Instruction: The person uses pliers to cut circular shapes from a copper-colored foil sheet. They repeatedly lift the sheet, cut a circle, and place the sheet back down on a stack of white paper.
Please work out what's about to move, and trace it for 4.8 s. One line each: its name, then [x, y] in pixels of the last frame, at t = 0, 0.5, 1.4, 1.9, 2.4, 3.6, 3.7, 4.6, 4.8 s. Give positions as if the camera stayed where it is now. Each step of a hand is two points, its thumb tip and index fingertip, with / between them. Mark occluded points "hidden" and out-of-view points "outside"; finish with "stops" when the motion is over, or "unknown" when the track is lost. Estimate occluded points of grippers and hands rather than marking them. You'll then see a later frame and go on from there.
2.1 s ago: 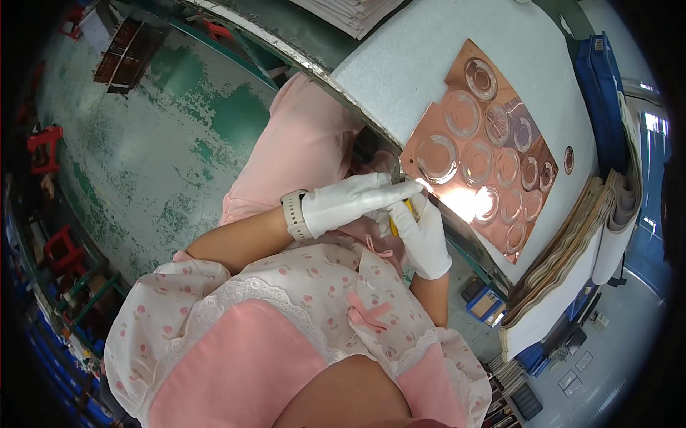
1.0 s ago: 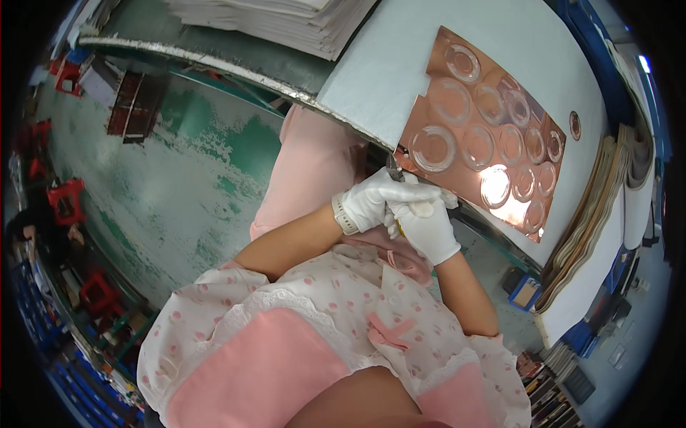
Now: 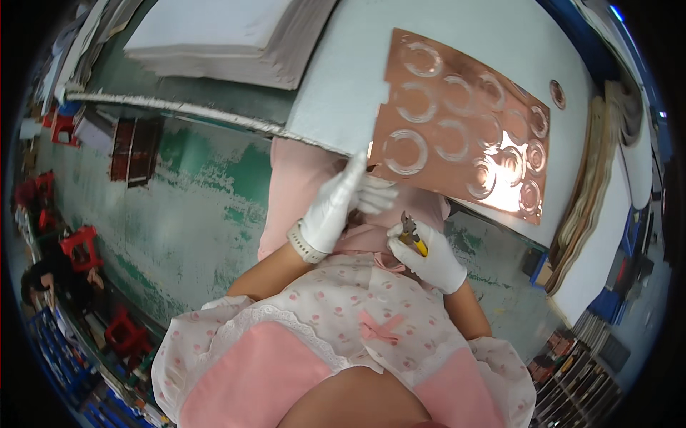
yellow-handled cutting pliers: [412, 235] [468, 222] [393, 257] [385, 258] [475, 255] [475, 265] [475, 263] [479, 261] [476, 251]
embossed copper foil sheet: [466, 128] [469, 136] [435, 148] [423, 150] [431, 144] [395, 149] [396, 148] [447, 152] outside
left hand: [354, 155]/[382, 174] [351, 230]/[381, 202] [347, 209]/[348, 163] [374, 191]/[379, 190] [317, 206]/[323, 222] [253, 191]/[236, 163] [253, 185]/[231, 148] [292, 156]/[294, 166] [115, 74]/[131, 42]
right hand: [392, 246]/[392, 236] [453, 219]/[445, 212] [379, 268]/[388, 264] [369, 277]/[381, 268] [460, 266]/[452, 262] [463, 266]/[460, 278] [462, 265]/[461, 278] [471, 277]/[467, 267] [468, 267]/[463, 258]

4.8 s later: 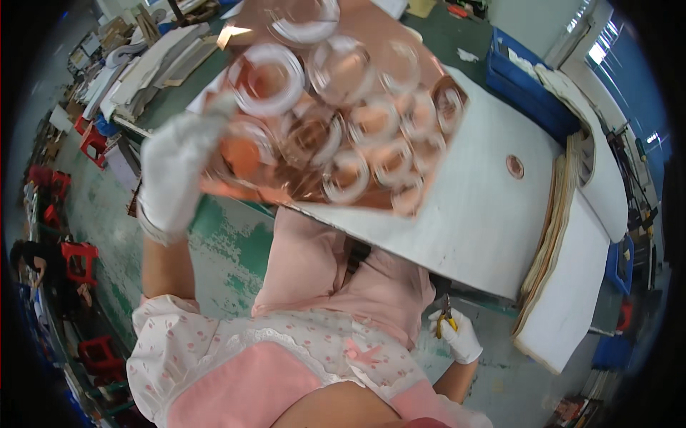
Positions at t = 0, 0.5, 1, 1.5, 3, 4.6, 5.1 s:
yellow-handled cutting pliers: [446, 315] [447, 293] [447, 292] [447, 292] [380, 304] [398, 289] [388, 294]
embossed copper foil sheet: [338, 116] [181, 19] [206, 27] [241, 29] [267, 52] stops
embossed copper foil sheet: hidden hidden hidden hidden hidden [574, 287] [585, 259]
white interleaving paper sheet: [568, 284] [568, 284] [568, 284] [568, 284] [580, 311] [599, 243] [607, 210]
left hand: [214, 134]/[223, 120] [153, 16]/outside outside/[160, 1] [205, 29]/[204, 26] [538, 328]/[538, 323] [598, 173]/[596, 179] [547, 291]/[576, 275]
right hand: [438, 327]/[435, 322] [444, 301]/[437, 300] [445, 299]/[440, 304] [447, 297]/[437, 300] [397, 290]/[380, 302] [443, 276]/[430, 277] [514, 241]/[505, 237]

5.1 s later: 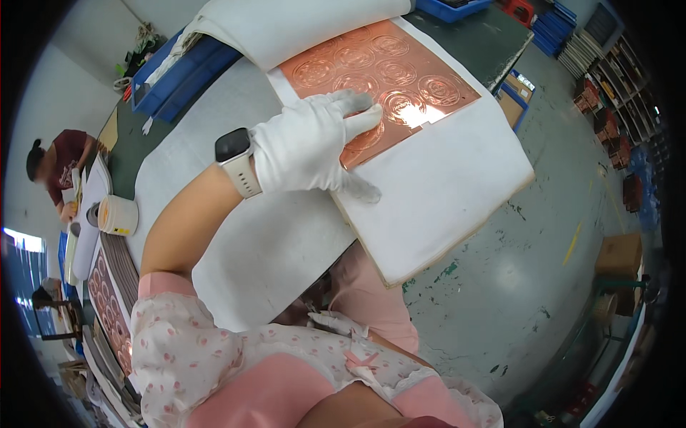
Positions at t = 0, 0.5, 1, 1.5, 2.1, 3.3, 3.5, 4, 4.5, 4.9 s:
yellow-handled cutting pliers: [317, 324] [317, 320] [320, 321] [327, 325] [338, 331] [356, 288] [341, 296] [343, 311] [380, 290] [356, 286]
embossed copper foil sheet: [370, 80] [388, 82] [170, 181] [267, 299] [268, 292] [230, 314] [224, 319] [234, 309] [267, 313] [247, 319]
left hand: [369, 183]/[376, 113] [327, 104]/[340, 83] [129, 244]/[122, 223] [230, 353]/[226, 345] [259, 368]/[285, 369] [214, 382]/[222, 388] [191, 384]/[205, 389] [279, 362]/[296, 359] [314, 364]/[331, 369] [276, 376]/[278, 359]
right hand: [334, 152]/[324, 162] [315, 285]/[310, 298] [319, 313]/[318, 328] [356, 303]/[340, 297] [320, 339]/[324, 330] [354, 280]/[339, 281] [334, 292]/[326, 293] [321, 317]/[325, 310] [355, 295]/[363, 282] [326, 299]/[338, 283]

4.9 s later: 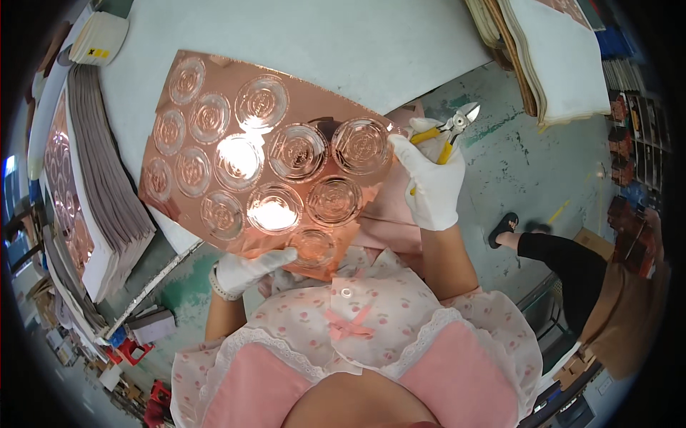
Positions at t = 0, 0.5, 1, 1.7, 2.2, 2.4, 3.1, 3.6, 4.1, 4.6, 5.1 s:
yellow-handled cutting pliers: [448, 129] [394, 208] [389, 194] [389, 189] [388, 195] [388, 192] [388, 186] [402, 171] [400, 163] [406, 158] [417, 157]
embossed copper foil sheet: [263, 160] [243, 169] [242, 169] [241, 163] [243, 162] [241, 162] [245, 162] [242, 159] [226, 153] [238, 148] [244, 149]
left hand: [289, 257]/[289, 231] [223, 244]/[231, 223] [230, 248]/[233, 224] [233, 247]/[233, 220] [235, 245]/[236, 219] [236, 244]/[235, 219] [240, 244]/[243, 225] [254, 250]/[257, 240] [357, 106]/[354, 52] [379, 101]/[379, 55] [365, 130]/[371, 129]
right hand: [402, 138]/[419, 122] [381, 251]/[383, 223] [370, 222]/[377, 215] [373, 203]/[391, 205] [380, 203]/[376, 219] [378, 197]/[381, 212] [389, 189]/[379, 212] [387, 182]/[404, 185] [392, 174]/[392, 188] [388, 164]/[406, 162] [412, 175]/[406, 173]

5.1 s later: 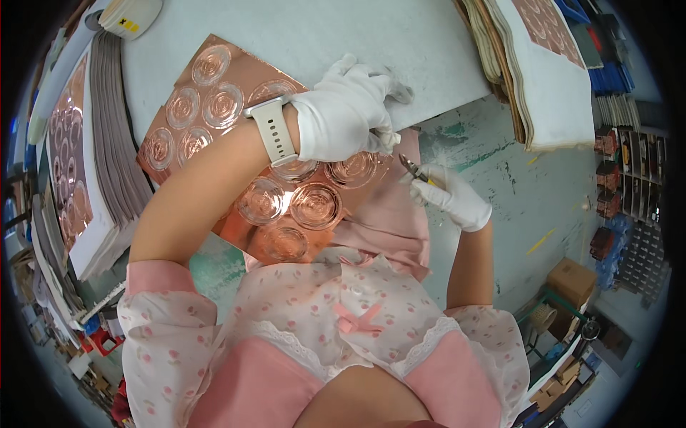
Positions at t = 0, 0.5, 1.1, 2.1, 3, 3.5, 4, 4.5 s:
yellow-handled cutting pliers: [417, 172] [419, 163] [436, 162] [373, 219] [362, 215] [363, 227] [379, 225] [326, 184]
embossed copper foil sheet: [263, 144] [253, 151] [253, 158] [242, 146] [246, 142] [247, 144] [245, 143] [200, 144]
left hand: [376, 143]/[381, 142] [375, 149]/[387, 140] [246, 239]/[250, 246] [312, 201]/[335, 216] [313, 209]/[329, 197] [317, 217]/[330, 199] [288, 209]/[309, 205] [187, 220]/[239, 248]
right hand: [412, 188]/[405, 186] [415, 176]/[415, 172] [389, 174]/[403, 166] [360, 249]/[368, 221] [354, 235]/[384, 230] [350, 249]/[369, 242] [366, 248]/[381, 227] [336, 169]/[293, 159]

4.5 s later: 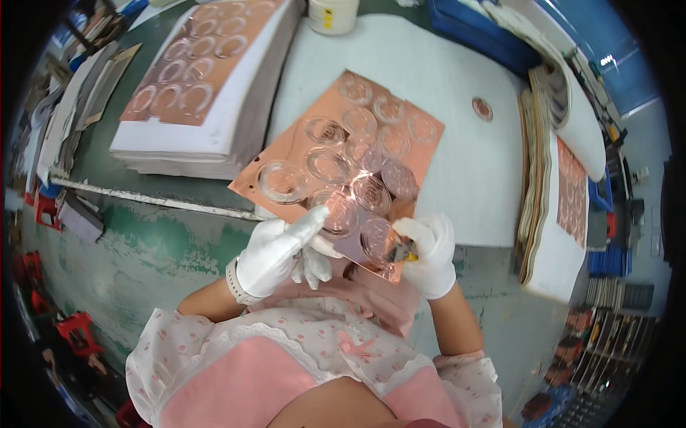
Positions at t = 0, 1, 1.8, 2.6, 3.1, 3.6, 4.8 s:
yellow-handled cutting pliers: [405, 253] [566, 62] [460, 99] [269, 60] [266, 41] [312, 40] [325, 39]
embossed copper foil sheet: [352, 169] [368, 16] [201, 53] [208, 70] [191, 73] [191, 66] [222, 90]
left hand: [315, 211]/[328, 257] outside [266, 40]/[260, 42] [138, 88]/[131, 112] [141, 109]/[129, 125] [150, 83]/[141, 85] outside/[278, 3]
right hand: [410, 247]/[404, 226] [557, 44]/[533, 44] [452, 93]/[439, 100] [254, 59]/[255, 73] [253, 42]/[249, 55] [296, 44]/[297, 60] [313, 54]/[326, 62]

